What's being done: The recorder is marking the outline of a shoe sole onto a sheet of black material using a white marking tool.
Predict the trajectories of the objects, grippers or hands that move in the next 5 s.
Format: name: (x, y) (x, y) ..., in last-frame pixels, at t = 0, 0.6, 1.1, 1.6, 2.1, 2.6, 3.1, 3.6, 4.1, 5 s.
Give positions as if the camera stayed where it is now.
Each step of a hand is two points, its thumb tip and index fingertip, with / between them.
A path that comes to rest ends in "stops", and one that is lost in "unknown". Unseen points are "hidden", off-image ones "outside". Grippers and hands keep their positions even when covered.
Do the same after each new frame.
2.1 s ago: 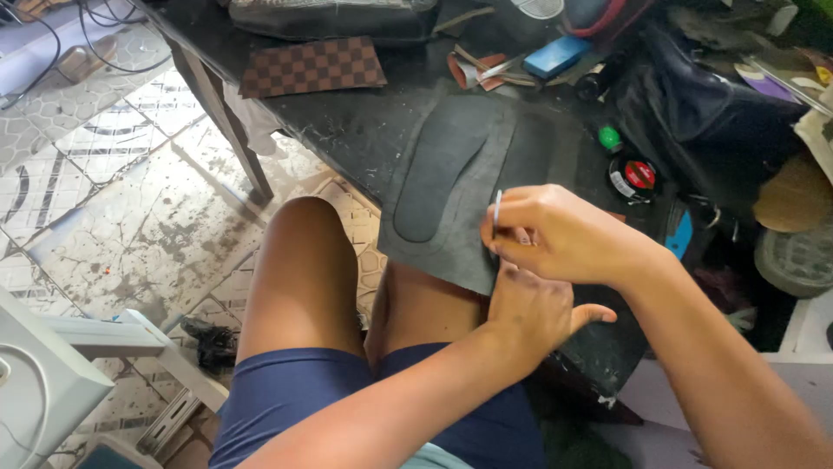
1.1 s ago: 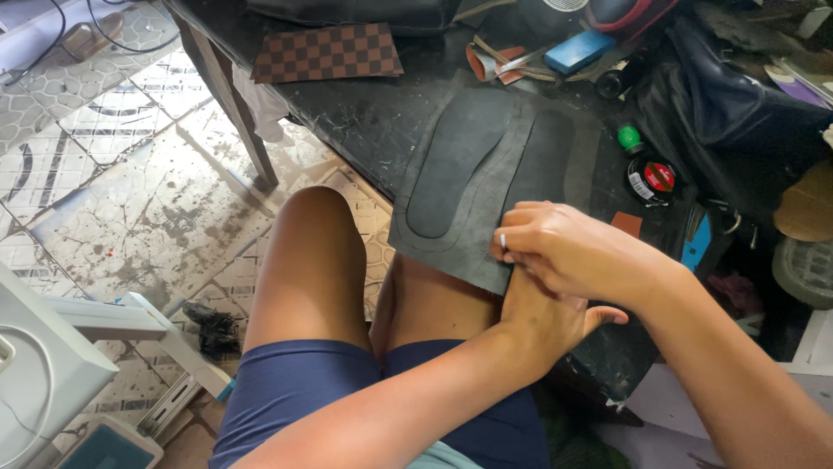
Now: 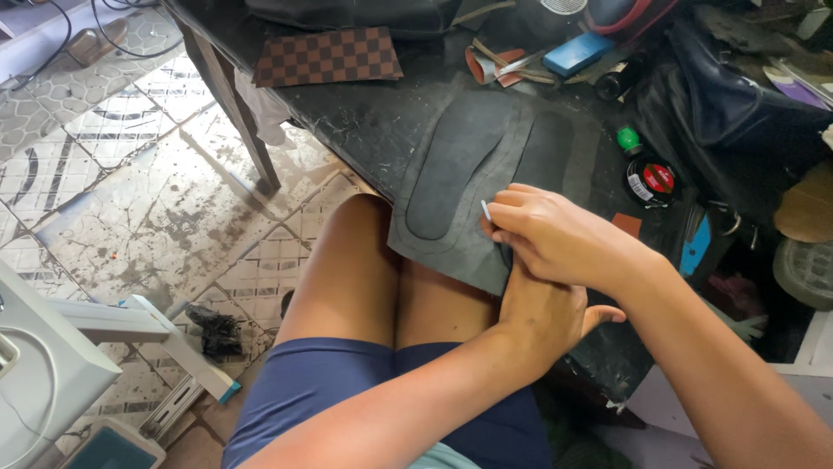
thin white marking pen: (487, 212) (484, 213) (490, 226) (500, 184) (506, 175) (502, 200) (501, 189) (521, 151) (520, 135) (509, 148)
left hand: (620, 319)/(568, 253) (621, 320)/(563, 262) (621, 318)/(567, 273) (588, 280)/(549, 258) (556, 264)/(549, 229) (556, 278)/(549, 262) (559, 275)/(552, 256) (561, 257)/(552, 227) (556, 248)/(550, 216) (564, 255)/(551, 217)
right hand: (499, 242)/(495, 234) (503, 238)/(496, 232) (503, 246)/(496, 244) (509, 211)/(501, 206) (503, 208)/(499, 201) (504, 222)/(500, 221) (505, 218)/(504, 215) (513, 187)/(511, 182) (514, 172)/(513, 166) (508, 181)/(508, 177)

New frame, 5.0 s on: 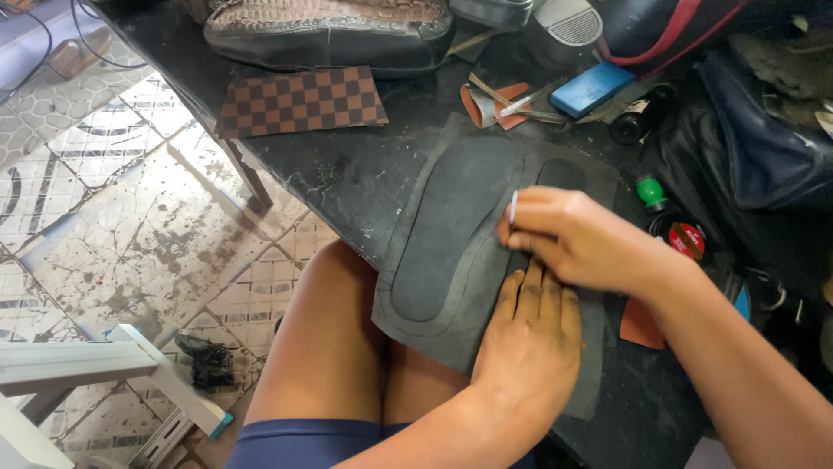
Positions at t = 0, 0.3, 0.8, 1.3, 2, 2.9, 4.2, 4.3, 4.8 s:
thin white marking pen: (512, 210) (518, 210) (539, 176) (545, 170) (552, 163) (516, 198) (550, 139) (550, 140) (543, 138)
left hand: (578, 335)/(562, 285) (571, 326)/(562, 284) (577, 313)/(568, 297) (577, 286)/(570, 256) (574, 282)/(567, 238) (574, 295)/(560, 261) (579, 272)/(568, 220) stops
right hand: (511, 249)/(510, 245) (517, 241)/(514, 234) (530, 218)/(533, 213) (535, 217)/(532, 209) (542, 195)/(542, 191) (521, 242)/(518, 238) (540, 180)/(540, 175) stops

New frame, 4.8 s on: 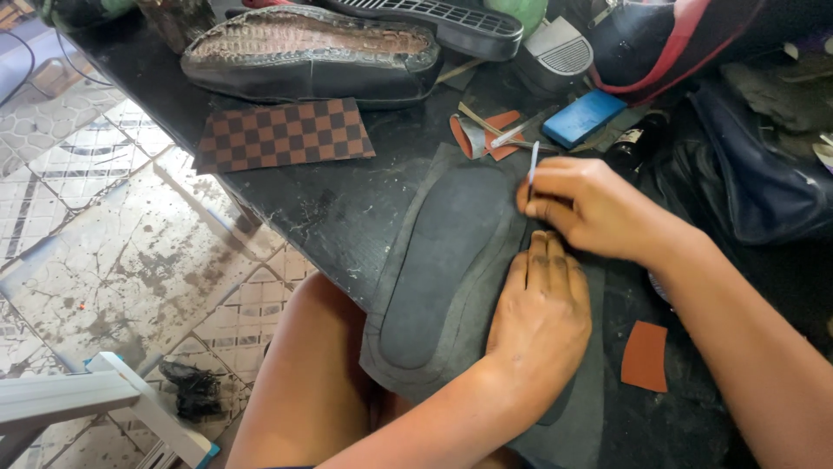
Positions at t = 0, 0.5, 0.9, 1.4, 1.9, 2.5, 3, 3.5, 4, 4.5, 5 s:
thin white marking pen: (531, 169) (539, 158) (541, 152) (541, 148) (543, 150) (558, 159) (522, 165) (587, 137) (645, 177) (664, 264) outside
left hand: (570, 300)/(560, 248) (579, 282)/(563, 250) (578, 284)/(565, 258) (580, 287)/(564, 258) (578, 280)/(565, 258) (577, 282)/(566, 258) (580, 283)/(570, 244) (579, 281)/(568, 254) (565, 271)/(566, 256) (575, 270)/(577, 256) (578, 282)/(580, 257)
right hand: (531, 207)/(531, 202) (531, 203)/(532, 198) (532, 197)/(528, 193) (534, 197)/(532, 192) (537, 197)/(536, 188) (551, 184)/(548, 180) (525, 208)/(524, 203) (561, 184)/(559, 180) (596, 203)/(592, 195) (618, 270)/(611, 255) outside

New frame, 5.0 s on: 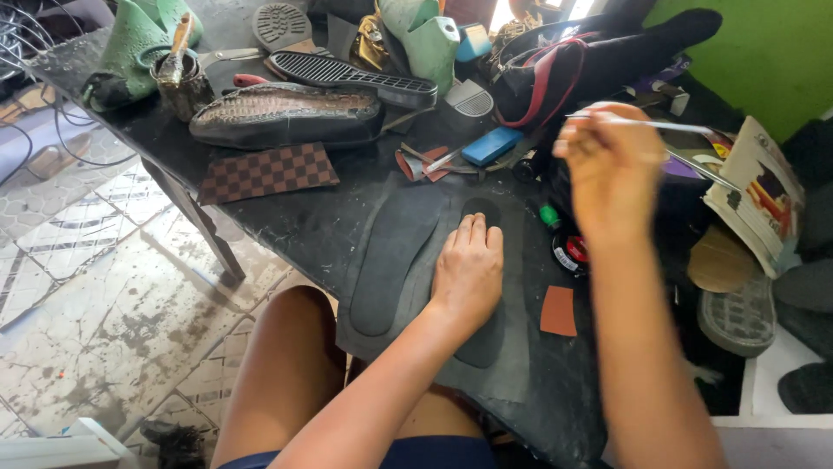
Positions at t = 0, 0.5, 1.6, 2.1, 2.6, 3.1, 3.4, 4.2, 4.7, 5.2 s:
thin white marking pen: (640, 122) (507, 171) (499, 172) (499, 173) (499, 175) (501, 176) (495, 176) (502, 177) stops
left hand: (491, 255)/(489, 237) (498, 259)/(484, 224) stops
right hand: (603, 118)/(602, 112) (474, 188)/(470, 186) (466, 197)/(466, 194) (466, 197)/(467, 194) (466, 192)/(468, 190) (468, 191)/(470, 189) (466, 195)/(465, 192) (471, 190)/(473, 189) stops

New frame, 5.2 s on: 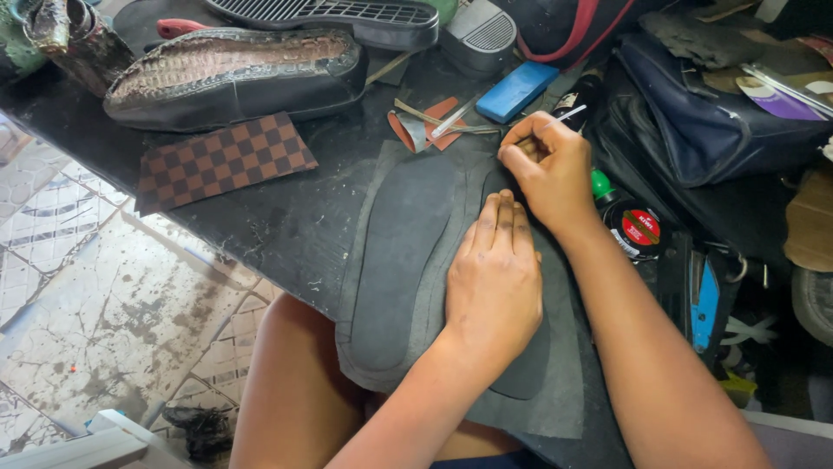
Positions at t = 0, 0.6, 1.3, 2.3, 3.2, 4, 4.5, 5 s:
thin white marking pen: (549, 126) (555, 122) (565, 121) (559, 123) (620, 109) (622, 124) (597, 139) (582, 188)
small dark bottle with green cap: (603, 190) (603, 190) (603, 190) (603, 190) (603, 190) hidden hidden (568, 194)
right hand: (505, 150)/(508, 147) (516, 145)/(514, 146) (530, 140)/(527, 143) (526, 143)/(524, 145) (566, 124)/(563, 124) (595, 132)/(603, 129) (572, 135)/(573, 133) (561, 164)/(594, 157)

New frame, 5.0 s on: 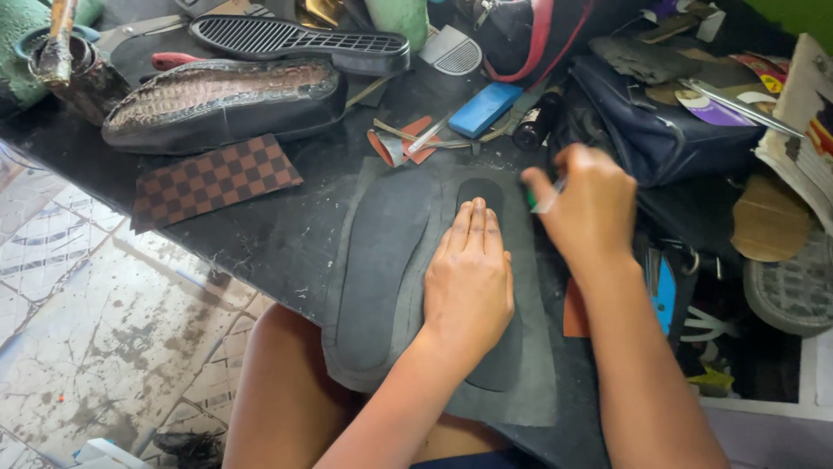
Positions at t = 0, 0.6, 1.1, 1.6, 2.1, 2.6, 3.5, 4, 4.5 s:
thin white marking pen: (551, 195) (491, 138) (585, 174) (562, 140) (545, 134) (546, 137) (551, 141) stops
small dark bottle with green cap: (536, 201) (490, 90) (401, 113) stops
right hand: (530, 174)/(560, 167) (486, 97)/(483, 68) (550, 149)/(545, 142) (522, 151)/(515, 150) (515, 151)/(511, 152) (519, 154)/(512, 154) (527, 157)/(520, 158) (532, 158)/(525, 160) (534, 157)/(527, 161)

